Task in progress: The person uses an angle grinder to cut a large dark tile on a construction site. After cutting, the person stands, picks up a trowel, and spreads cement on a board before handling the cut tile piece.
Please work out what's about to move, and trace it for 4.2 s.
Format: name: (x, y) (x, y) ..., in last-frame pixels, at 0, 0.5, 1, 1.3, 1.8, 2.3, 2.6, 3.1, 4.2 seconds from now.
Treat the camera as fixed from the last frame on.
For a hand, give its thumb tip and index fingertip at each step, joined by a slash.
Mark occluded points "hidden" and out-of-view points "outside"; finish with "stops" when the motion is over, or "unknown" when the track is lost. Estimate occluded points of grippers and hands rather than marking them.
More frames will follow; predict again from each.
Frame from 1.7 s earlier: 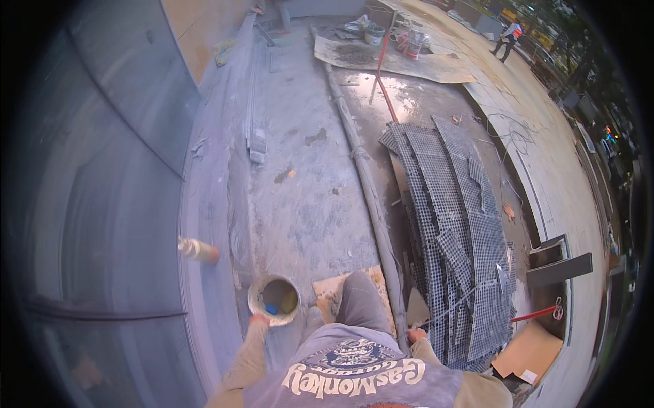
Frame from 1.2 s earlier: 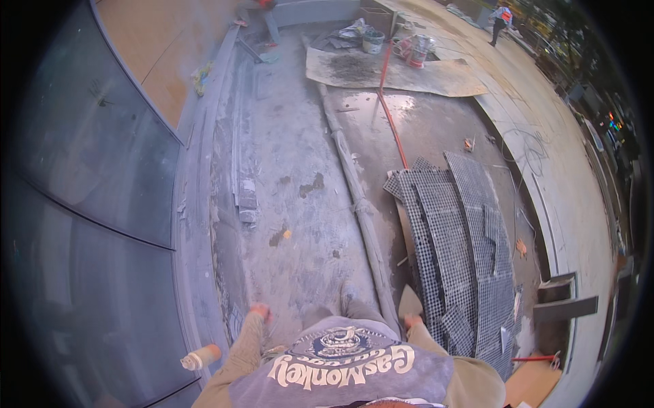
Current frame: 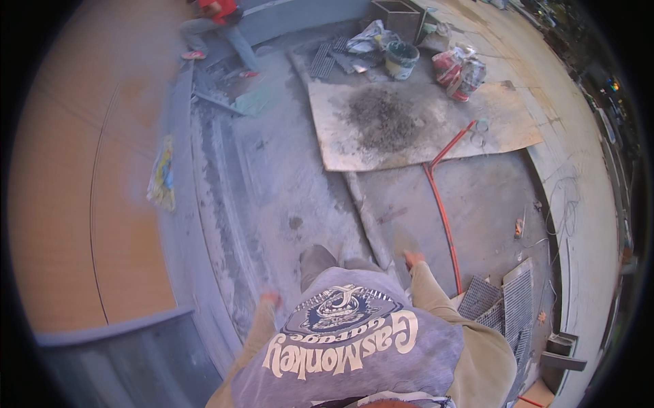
pointed steel trowel: (405, 245) (387, 131) (376, 116) (387, 58) (385, 41) (388, 29) (375, 23) (377, 14) (337, 93)
white and yellow cement bag: (369, 38) (369, 38) (369, 38) (369, 38) (381, 29) (377, 44) (375, 38) (370, 33) (411, 50)
left hand: (286, 289)/(287, 291) (262, 183)/(260, 184) (282, 29)/(280, 31) (326, 27)/(324, 30) (375, 24)/(364, 23) (366, 33)/(360, 31) (362, 29)/(358, 31) (360, 24)/(359, 28) (416, 22)/(416, 26)
right hand: (410, 252)/(415, 259) (382, 140)/(386, 149) (379, 119)/(378, 125) (388, 62)/(387, 68) (383, 40)/(387, 47) (388, 29)/(391, 33) (378, 24)/(381, 27) (375, 14)/(376, 18) (328, 84)/(324, 83)

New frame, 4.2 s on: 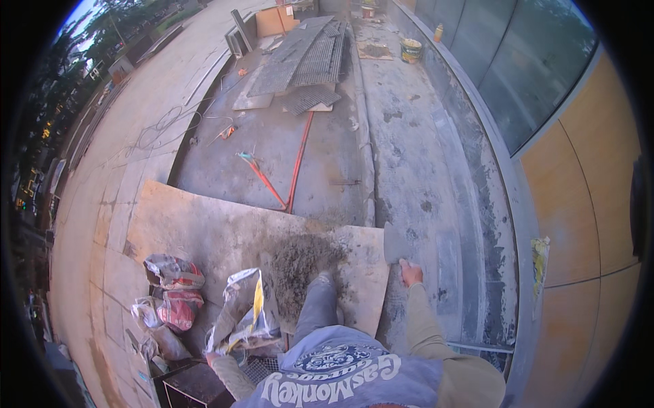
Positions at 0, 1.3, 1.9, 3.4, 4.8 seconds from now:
pointed steel trowel: (396, 245) (433, 82) (440, 66) (395, 10) hidden
white and yellow cement bag: (243, 311) (359, 79) (372, 43) (394, 2) (398, 10)
left hand: (207, 335)/(209, 336) (327, 73)/(330, 76) (346, 43)/(348, 46) (383, 13)/(382, 16) (391, 20)/(390, 22)
right hand: (402, 261)/(402, 271) (443, 88)/(446, 94) (443, 67)/(445, 70) (398, 10)/(400, 13) (391, 31)/(393, 34)

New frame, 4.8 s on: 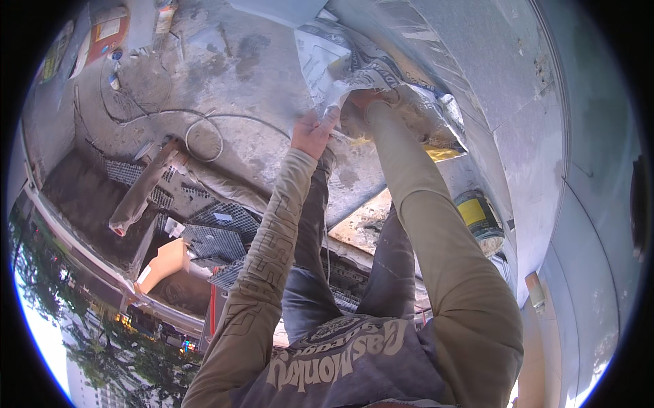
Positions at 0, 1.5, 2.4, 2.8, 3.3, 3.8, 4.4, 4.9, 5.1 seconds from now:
pointed steel trowel: hidden (33, 227) (40, 241) (54, 247) (46, 224) (37, 213) (53, 233) (50, 231) (43, 224)
white and yellow cement bag: (373, 92) hidden hidden (432, 127) stops
left hand: (331, 111)/(331, 113) (164, 264)/(167, 254) (115, 221)/(118, 215) (89, 262)/(91, 257) (72, 234)/(74, 229) (68, 235)/(70, 232) (74, 235)/(75, 230) (77, 236)/(80, 230) (82, 239)/(85, 235)
right hand: (342, 91)/(353, 85) (25, 234)/(35, 231) (36, 236)/(38, 231) (50, 241)/(51, 238) (42, 220)/(43, 216) (34, 210)/(36, 206) (49, 229)/(50, 225) (47, 227)/(48, 223) (41, 221)/(42, 217)

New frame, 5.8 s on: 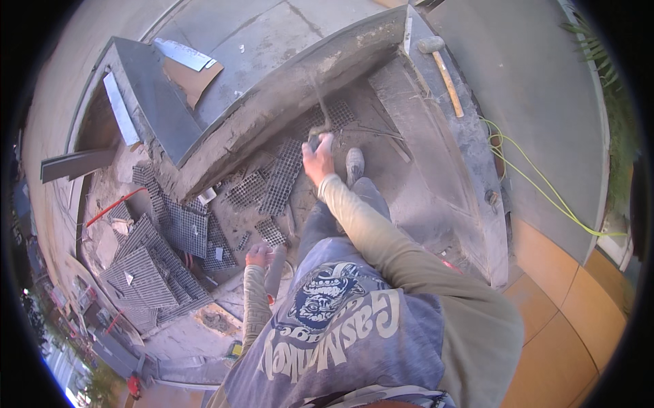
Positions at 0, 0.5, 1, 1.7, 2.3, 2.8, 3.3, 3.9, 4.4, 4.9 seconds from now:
pointed steel trowel: (322, 107) (471, 100) (325, 223) (386, 325) (342, 339) (303, 353) (293, 344) hidden hidden hidden
white and yellow cement bag: (285, 346) (285, 346) (285, 346) (285, 346) (285, 346) (285, 346) (285, 346) (292, 328) (294, 330) (298, 338)
left hand: (265, 245)/(268, 243) (304, 298)/(304, 295) (272, 275)/(273, 271) (250, 280)/(250, 278) (266, 281)/(265, 276) (300, 296)/(297, 289) (298, 351)/(312, 346) (300, 331)/(305, 321) (300, 335)/(297, 324) (299, 330)/(303, 322)
right hand: (311, 143)/(324, 134) (412, 102)/(416, 104) (322, 232)/(325, 227) (373, 321)/(369, 324) (332, 342)/(326, 342) (294, 354)/(292, 351) (292, 345)/(289, 343) (290, 327)/(287, 326) (293, 330)/(290, 327) (295, 333)/(292, 329)

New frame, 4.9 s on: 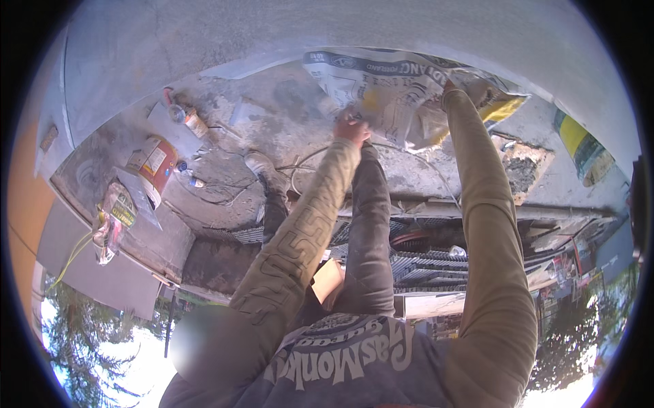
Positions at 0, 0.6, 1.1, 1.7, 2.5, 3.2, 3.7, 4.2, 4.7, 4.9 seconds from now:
pointed steel trowel: hidden (479, 131) (464, 124) (477, 138) (149, 297) (160, 330) (225, 313) (211, 325) (227, 321) (268, 323)
white and yellow cement bag: (409, 97) (406, 73) stops
left hand: (369, 119)/(353, 107) (259, 196)/(258, 185) (240, 240)/(238, 231) (239, 253)/(237, 242) (317, 281)/(320, 275) (302, 289)/(305, 284) (261, 310)/(264, 303) (267, 302)/(270, 296) (283, 306)/(285, 300) (288, 309)/(292, 302)
right hand: (419, 83)/(421, 85) (498, 159)/(496, 171) (476, 146)/(475, 157) (491, 166)/(489, 174) (153, 309)/(163, 307) (162, 328)/(163, 325) (226, 312)/(224, 309) (205, 324)/(207, 321) (231, 322)/(228, 321) (271, 325)/(267, 320)

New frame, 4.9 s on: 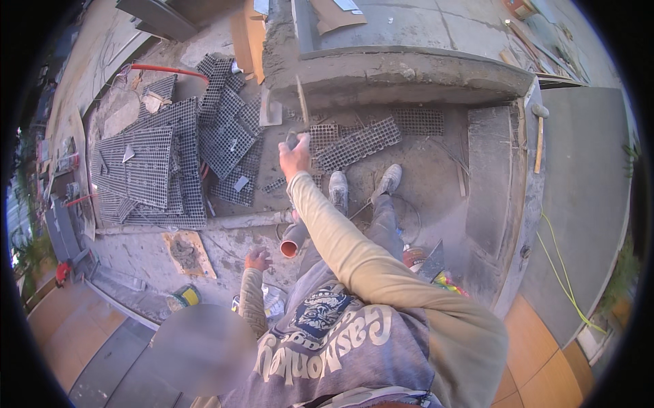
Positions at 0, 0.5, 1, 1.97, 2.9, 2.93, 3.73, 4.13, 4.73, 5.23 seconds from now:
pointed steel trowel: (302, 104) (567, 169) (361, 92) (445, 102) (245, 262) (252, 262) (254, 243) (247, 244) (247, 244) hidden
left hand: (266, 252)/(266, 247) (277, 246)/(279, 246) (285, 215)/(285, 212) (332, 208)/(331, 203) (322, 325)/(323, 322) (321, 326)/(322, 323) (287, 303)/(286, 299) (267, 317)/(269, 315) (246, 268)/(246, 264) (337, 258)/(336, 258)
right hand: (287, 144)/(300, 137) (531, 169)/(537, 175) (362, 136)/(371, 129) (449, 144)/(452, 143) (261, 275)/(267, 269) (263, 273)/(269, 268) (259, 251)/(263, 246) (294, 273)/(297, 271) (346, 322)/(344, 322) (382, 308)/(384, 308)

